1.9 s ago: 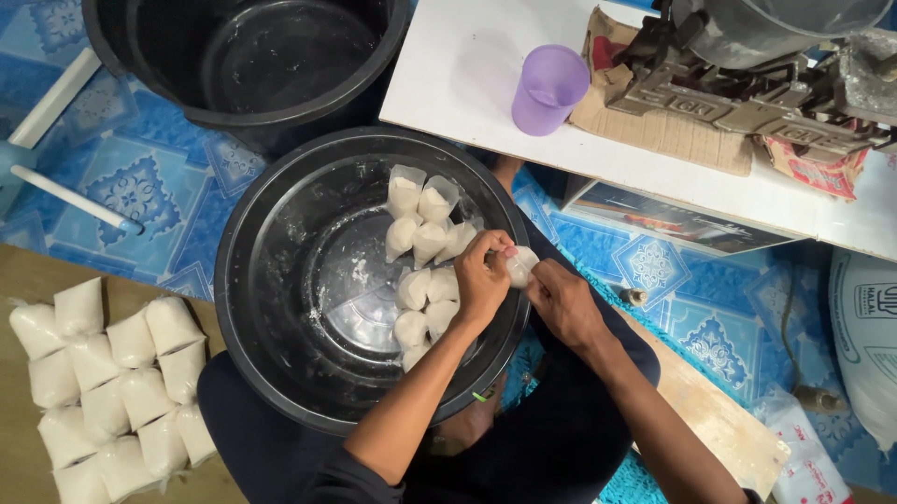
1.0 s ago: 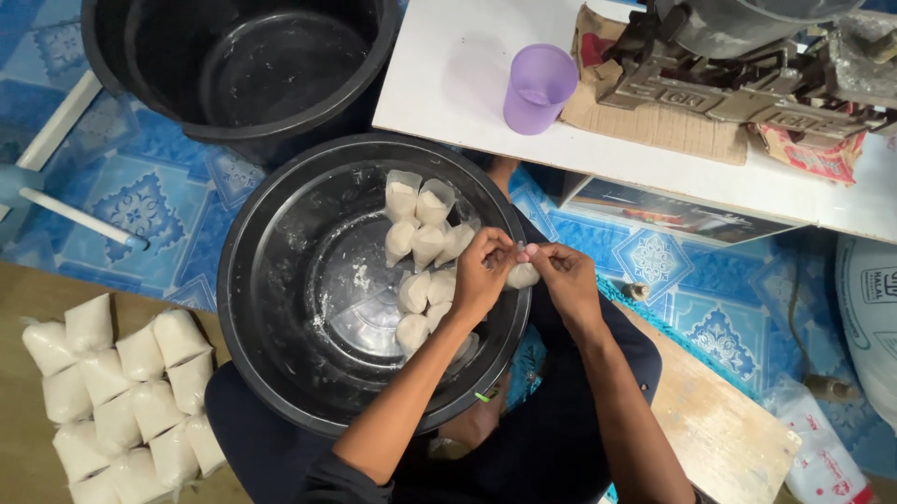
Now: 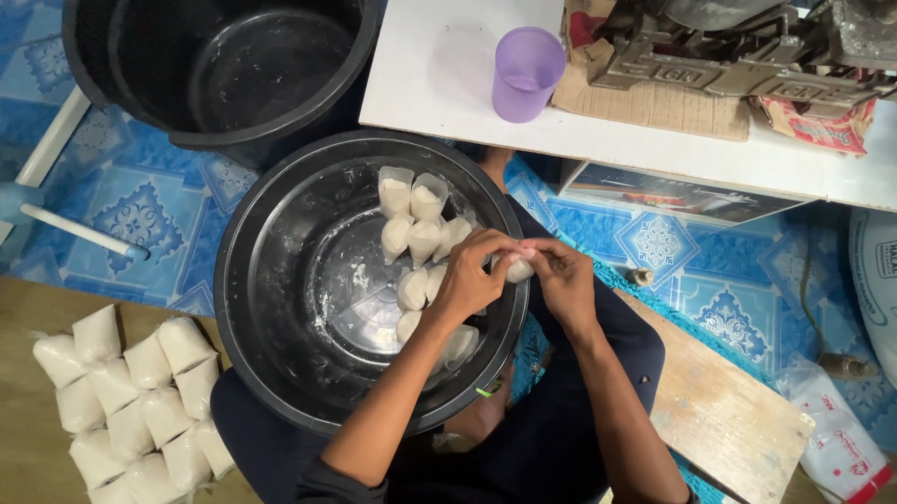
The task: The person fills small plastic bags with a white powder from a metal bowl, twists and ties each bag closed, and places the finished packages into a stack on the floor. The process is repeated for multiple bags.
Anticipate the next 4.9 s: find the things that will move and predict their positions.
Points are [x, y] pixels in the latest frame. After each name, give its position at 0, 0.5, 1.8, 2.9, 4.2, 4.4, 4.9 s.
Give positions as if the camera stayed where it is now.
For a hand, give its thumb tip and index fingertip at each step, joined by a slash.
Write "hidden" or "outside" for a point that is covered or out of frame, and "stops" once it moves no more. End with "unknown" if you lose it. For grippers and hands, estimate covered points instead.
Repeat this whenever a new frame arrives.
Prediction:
left hand: [518, 248]/[522, 250] [521, 254]/[509, 221] [519, 249]/[524, 243] [528, 243]/[532, 242] [521, 238]/[524, 240] [519, 242]/[519, 243] [518, 237]/[520, 233]

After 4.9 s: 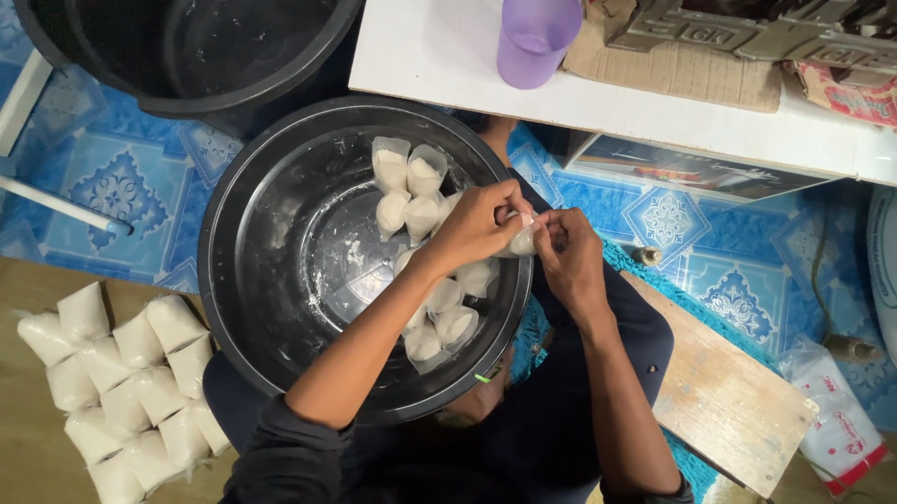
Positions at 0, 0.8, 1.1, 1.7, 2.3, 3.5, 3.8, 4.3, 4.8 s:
right hand: [537, 225]/[540, 221] [539, 218]/[539, 211] [541, 216]/[538, 216] [540, 219]/[544, 215] [519, 226]/[533, 252] [545, 220]/[554, 247] [537, 226]/[542, 225] [536, 225]/[542, 218] [536, 229]/[533, 219]

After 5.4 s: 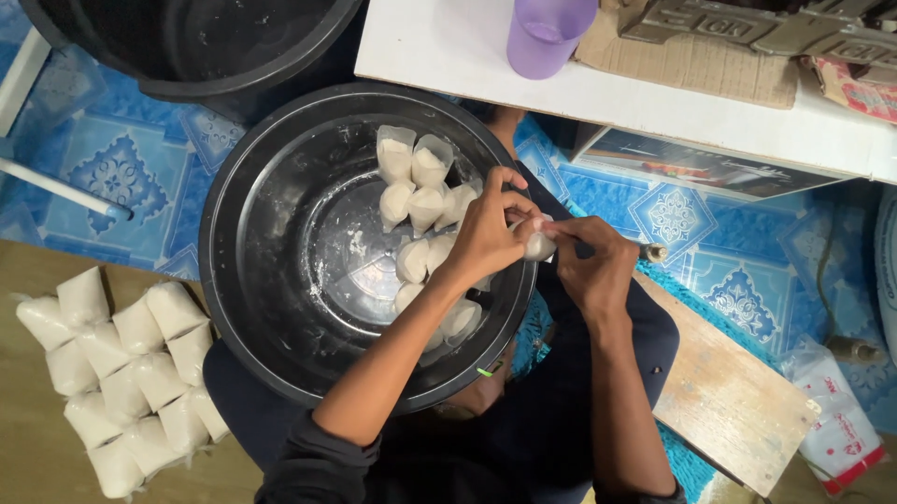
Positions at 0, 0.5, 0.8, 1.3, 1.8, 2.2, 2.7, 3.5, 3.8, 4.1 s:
left hand: [535, 222]/[526, 189] [539, 219]/[553, 211] [543, 219]/[552, 221] [535, 220]/[528, 224] [529, 213]/[528, 221] [529, 211]/[530, 207] [538, 221]/[536, 212] [536, 213]/[525, 216] [525, 208]/[517, 214] [516, 205]/[514, 212]
right hand: [549, 227]/[548, 225] [546, 233]/[551, 230] [550, 233]/[550, 228] [543, 231]/[548, 222] [542, 239]/[546, 225] [545, 239]/[550, 225] [543, 237]/[549, 236] [540, 235]/[545, 254] stops

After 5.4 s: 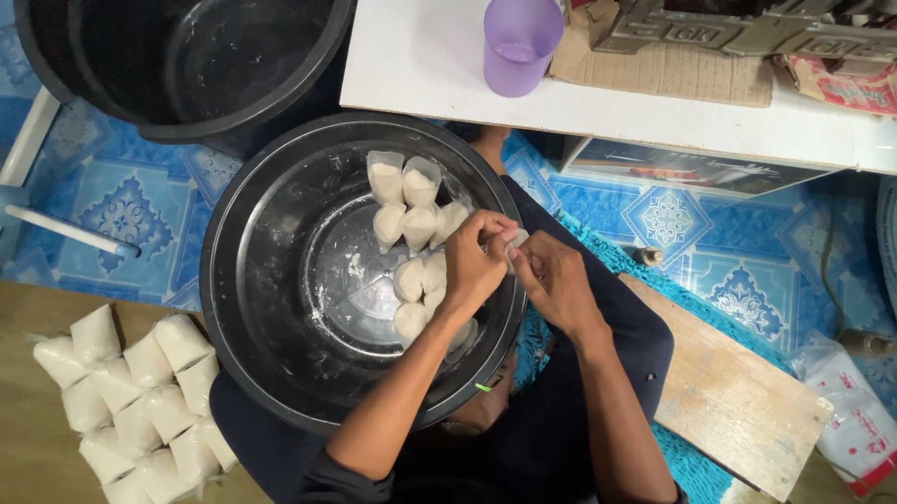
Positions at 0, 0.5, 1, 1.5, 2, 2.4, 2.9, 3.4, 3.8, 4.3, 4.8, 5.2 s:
small plastic bag of white powder: [510, 248] [509, 249] [502, 262] [475, 300] [422, 323] [420, 348] [336, 292] [234, 309] [389, 196] [373, 254] [237, 381] [334, 236]
left hand: [512, 229]/[508, 236] [503, 228]/[500, 234] [492, 232]/[483, 247] [244, 324]/[315, 283] [328, 341]/[332, 351] [320, 351]/[328, 359] [320, 352]/[326, 359] [320, 354]/[325, 365] stops
right hand: [512, 251]/[521, 268] [512, 255]/[519, 274] [488, 308]/[520, 211] [461, 338]/[503, 278] [409, 393]/[455, 299] [418, 423]/[477, 307] [323, 321]/[341, 235] [215, 342]/[205, 245] [432, 183]/[414, 134] [368, 265]/[321, 238] [230, 426]/[203, 331] [356, 233]/[349, 147]

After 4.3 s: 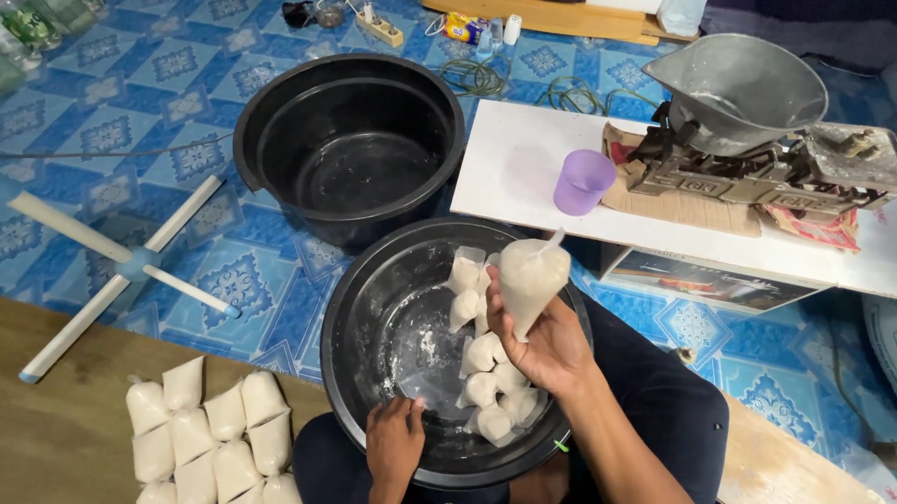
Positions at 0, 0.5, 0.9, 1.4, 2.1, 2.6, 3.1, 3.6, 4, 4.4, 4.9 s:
small plastic bag of white powder: [531, 280] [528, 297] [533, 253] [482, 316] [279, 368] [252, 396] [214, 381] [214, 358] [216, 361] [216, 364] [227, 364]
left hand: [421, 399]/[417, 418] [421, 401]/[419, 416] [422, 402]/[419, 415] [340, 425]/[350, 425] outside outside outside outside outside outside outside
right hand: [531, 285]/[490, 270] [517, 326]/[513, 268] [568, 241]/[541, 208] [477, 305]/[440, 290] [273, 367]/[251, 361] [258, 389]/[238, 397] [219, 364]/[217, 370] [211, 349]/[235, 340] [219, 355]/[241, 347] [222, 363]/[241, 357] [238, 365]/[250, 359]

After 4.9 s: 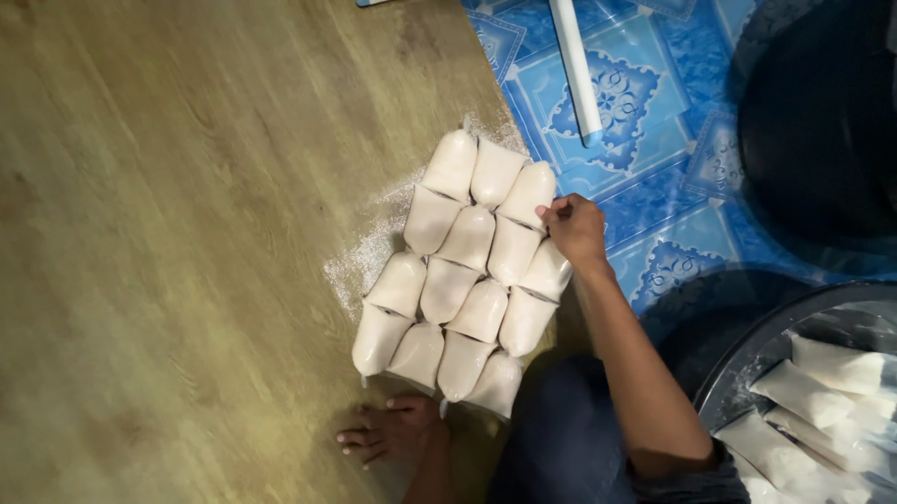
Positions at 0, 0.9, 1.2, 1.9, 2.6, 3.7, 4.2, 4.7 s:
left hand: [386, 404]/[352, 412] [390, 403]/[357, 413] [391, 402]/[355, 414] [392, 402]/[357, 413] [390, 403]/[359, 411] [394, 404]/[366, 413] [375, 413]/[341, 433] [377, 364]/[351, 396]
right hand: [541, 208]/[553, 212] [537, 196]/[570, 153] [529, 210]/[544, 179] [467, 214]/[490, 173] [448, 307]/[458, 310] [497, 469]/[492, 451] outside/[572, 493] outside

